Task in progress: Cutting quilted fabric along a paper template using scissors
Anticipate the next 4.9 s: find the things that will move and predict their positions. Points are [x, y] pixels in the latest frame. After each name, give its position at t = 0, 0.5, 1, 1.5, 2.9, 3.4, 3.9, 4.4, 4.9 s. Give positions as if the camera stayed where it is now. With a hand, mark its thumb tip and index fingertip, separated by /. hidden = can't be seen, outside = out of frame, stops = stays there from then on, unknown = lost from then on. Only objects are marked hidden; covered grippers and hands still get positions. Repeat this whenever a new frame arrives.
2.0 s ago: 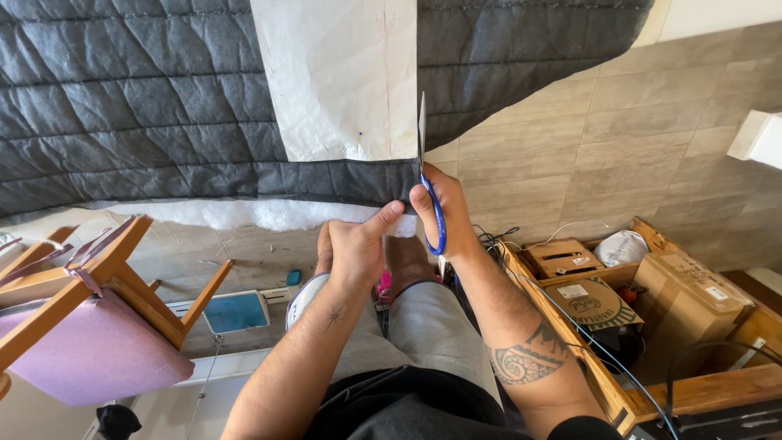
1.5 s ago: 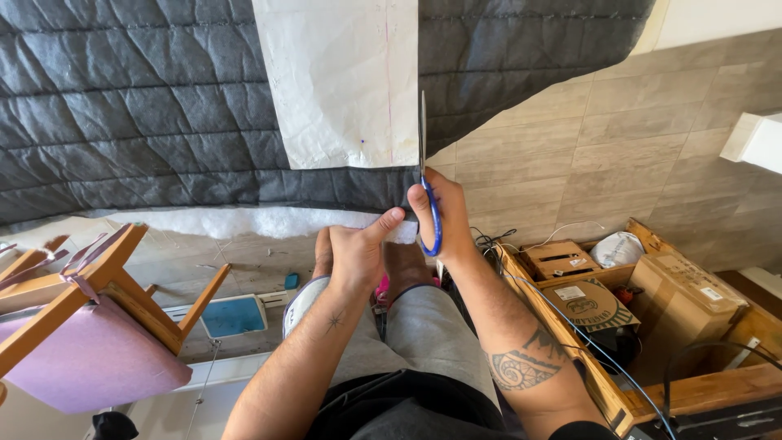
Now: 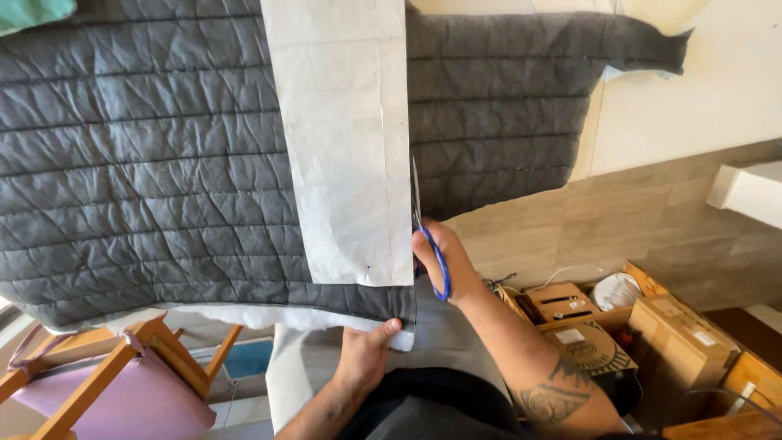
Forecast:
blue-handled scissors: [423, 230] [420, 218] [421, 190] [417, 163] [411, 47] [412, 31] [478, 142] outside [706, 47]
large dark gray quilted fabric: [183, 165] [194, 153] [184, 147] [180, 147] [176, 137] [176, 130] [176, 112] [174, 121] [160, 134]
long white paper template: [345, 128] [345, 128] [345, 128] [345, 128] [345, 128] [345, 128] [345, 128] [345, 128] [353, 39]
small dark gray quilted fabric piece: [507, 104] [507, 104] [507, 104] [507, 104] [507, 104] [507, 104] [541, 155] [723, 56] outside
left hand: [399, 323]/[384, 289] [399, 322]/[385, 288] [400, 326]/[382, 292] [400, 327]/[381, 293] [397, 335]/[383, 301] [397, 337]/[381, 304] [403, 340]/[396, 323] [400, 313]/[395, 307] [330, 289]/[324, 284]
right hand: [416, 236]/[414, 253] [408, 220]/[412, 239] [409, 190]/[414, 215] [406, 157]/[414, 191] [398, 34]/[419, 88] [393, 14]/[423, 69] [441, 154]/[494, 119] outside [662, 29]/[693, 15]

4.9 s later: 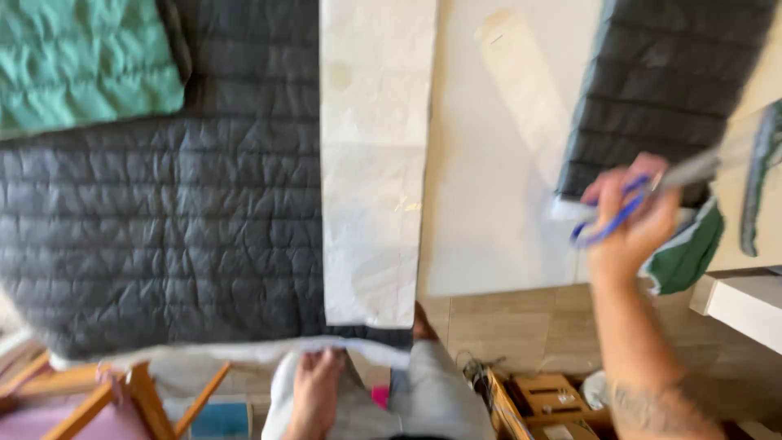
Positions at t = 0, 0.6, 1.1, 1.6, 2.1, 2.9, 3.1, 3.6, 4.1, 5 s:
blue-handled scissors: [645, 192] [413, 336] [408, 338] [419, 352] [451, 372] [442, 329] [441, 328] [439, 330] [429, 330] [400, 335]
large dark gray quilted fabric: [202, 196] [193, 198] [201, 199] [208, 223] [225, 243] [242, 273] [242, 275] [239, 277] [244, 280] [237, 290]
long white paper template: [375, 134] [363, 147] [370, 191] [368, 235] [371, 243] [367, 269] [367, 271] [368, 270] [369, 271] [364, 275]
small dark gray quilted fabric piece: [666, 92] [611, 120] [611, 120] hidden hidden hidden hidden hidden hidden hidden
left hand: [330, 351]/[324, 346] [312, 342]/[309, 320] [304, 347]/[307, 331] [330, 329]/[326, 312] [375, 321]/[370, 304] [380, 340]/[372, 321] [379, 338]/[371, 320] [378, 342]/[373, 328] [376, 344]/[371, 327] [372, 343]/[370, 337]
right hand: [615, 176]/[635, 170] [386, 329]/[399, 320] [382, 334]/[396, 329] [397, 348]/[412, 339] [437, 385]/[438, 359] [430, 356]/[453, 334] [435, 357]/[457, 333] [431, 359]/[437, 331] [423, 360]/[446, 339] [387, 353]/[418, 341]

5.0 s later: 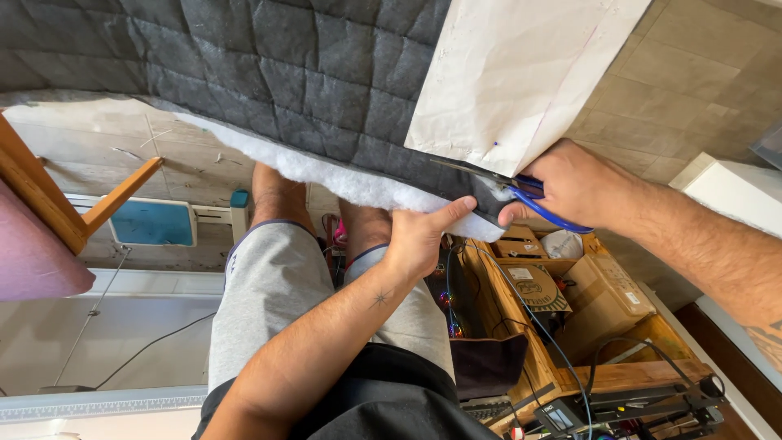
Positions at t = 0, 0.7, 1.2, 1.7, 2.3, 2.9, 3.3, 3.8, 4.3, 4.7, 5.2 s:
blue-handled scissors: [513, 187] [506, 190] [533, 197] [407, 216] [396, 203] [408, 207] [412, 172] [405, 174] [402, 194] [401, 171] [410, 165]
large dark gray quilted fabric: [250, 71] [238, 72] [241, 37] outside outside outside outside outside outside outside outside
long white paper template: [513, 76] [521, 67] [539, 27] stops
left hand: [482, 194]/[465, 184] [492, 203]/[472, 209] [459, 230]/[440, 204] [340, 227]/[333, 196] [330, 259]/[337, 223] [345, 171]/[365, 171] [363, 173]/[399, 147] [367, 168]/[400, 149] [367, 165]/[400, 147] [370, 164]/[396, 149] [358, 172]/[391, 156]
right hand: [490, 209]/[539, 198] [485, 206]/[525, 189] [507, 220]/[536, 204] [400, 232]/[381, 197] [367, 199]/[366, 192] [387, 207]/[368, 200] [375, 210]/[360, 212] [384, 198]/[367, 208] [374, 194]/[373, 205] [376, 170]/[377, 204] [388, 168]/[392, 187]

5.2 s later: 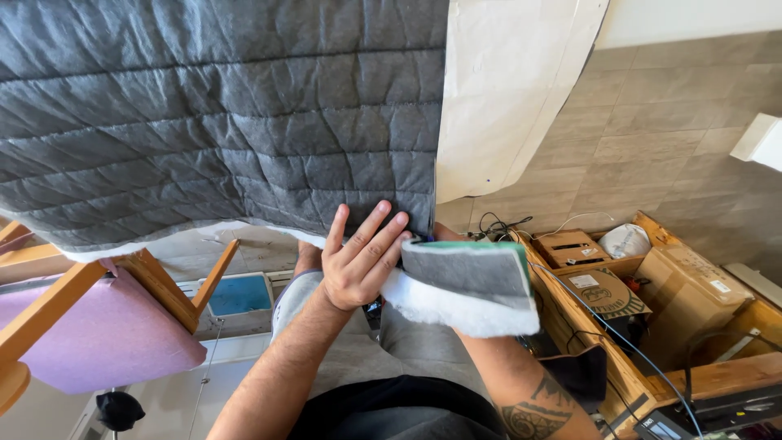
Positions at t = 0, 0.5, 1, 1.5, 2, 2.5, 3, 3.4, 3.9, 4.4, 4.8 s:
blue-handled scissors: [434, 226] [442, 228] [447, 197] [454, 161] [457, 136] [457, 119] [460, 78] [468, 28] outside outside outside
large dark gray quilted fabric: [238, 116] [219, 74] [202, 11] outside outside outside outside outside outside outside outside
left hand: [393, 253]/[414, 235] [380, 265]/[411, 241] [377, 266]/[414, 242] [393, 255]/[418, 238] [389, 251]/[415, 237] [375, 251]/[405, 239] [370, 253]/[402, 241] [364, 261]/[398, 248] [357, 264]/[388, 254] [350, 263]/[375, 251] [359, 252]/[377, 244]
right hand: [417, 234]/[424, 244] [412, 232]/[433, 245] [426, 180]/[441, 214] [440, 159]/[435, 187] [439, 127]/[441, 166] [430, 111]/[451, 154] [430, 78]/[454, 131] [438, 14]/[463, 96] outside/[454, 49] outside outside

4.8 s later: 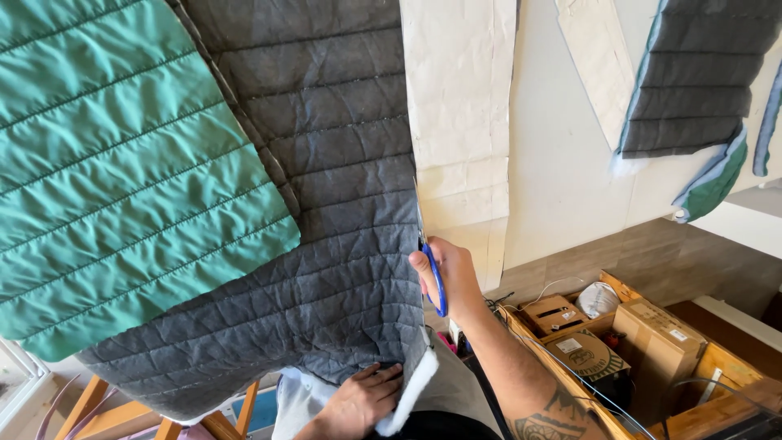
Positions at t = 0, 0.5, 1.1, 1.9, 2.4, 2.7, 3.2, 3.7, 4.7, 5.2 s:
blue-handled scissors: [425, 247] [421, 238] [421, 223] [422, 188] [421, 162] [421, 146] [418, 112] [415, 83] outside outside
large dark gray quilted fabric: [342, 214] [335, 183] [316, 126] [314, 84] stops
left hand: [390, 403]/[400, 393] [386, 401]/[386, 383] [400, 218]/[372, 165] [403, 216]/[374, 163] [403, 214]/[375, 160] [403, 213]/[375, 159] [401, 213]/[375, 158] [401, 214]/[374, 157] [398, 219]/[374, 162] [394, 217]/[371, 161]
right hand: [411, 254]/[427, 275] [406, 243]/[420, 265] [404, 220]/[416, 251] [402, 182]/[421, 219] [398, 154]/[416, 196] [398, 138]/[416, 186] [396, 101]/[413, 156] [388, 74]/[409, 131] outside/[399, 51] outside/[400, 3]

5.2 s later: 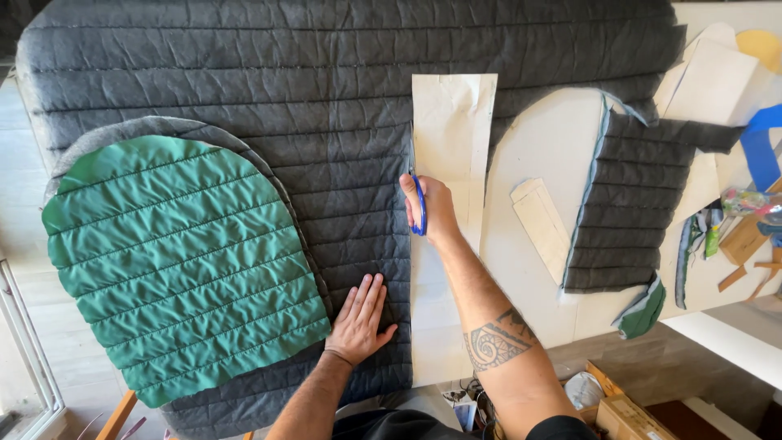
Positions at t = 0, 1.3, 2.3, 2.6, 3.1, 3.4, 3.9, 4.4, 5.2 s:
blue-handled scissors: [415, 181] [419, 142] [531, 298] [549, 366] [513, 392] [521, 396] [525, 337] [545, 372] outside
large dark gray quilted fabric: [336, 165] [336, 165] [359, 214] [384, 262] [395, 265] [392, 274] [418, 255] stops
long white paper template: [458, 208] [458, 208] [458, 208] [458, 208] [458, 208] [458, 208] [458, 208] [458, 208] [483, 376]
left hand: [395, 323]/[384, 285] [394, 323]/[384, 285] [401, 323]/[392, 287] [408, 327]/[395, 289] [405, 333]/[394, 294] [413, 309]/[404, 288] [436, 249]/[412, 238] [446, 364]/[413, 343] [483, 426]/[472, 415]
right hand: [401, 173]/[412, 205] [402, 120]/[411, 159] [514, 298]/[525, 287] [537, 372]/[539, 359] [502, 396]/[499, 378] [513, 402]/[506, 381] [517, 342]/[523, 329] [537, 367]/[540, 380] outside

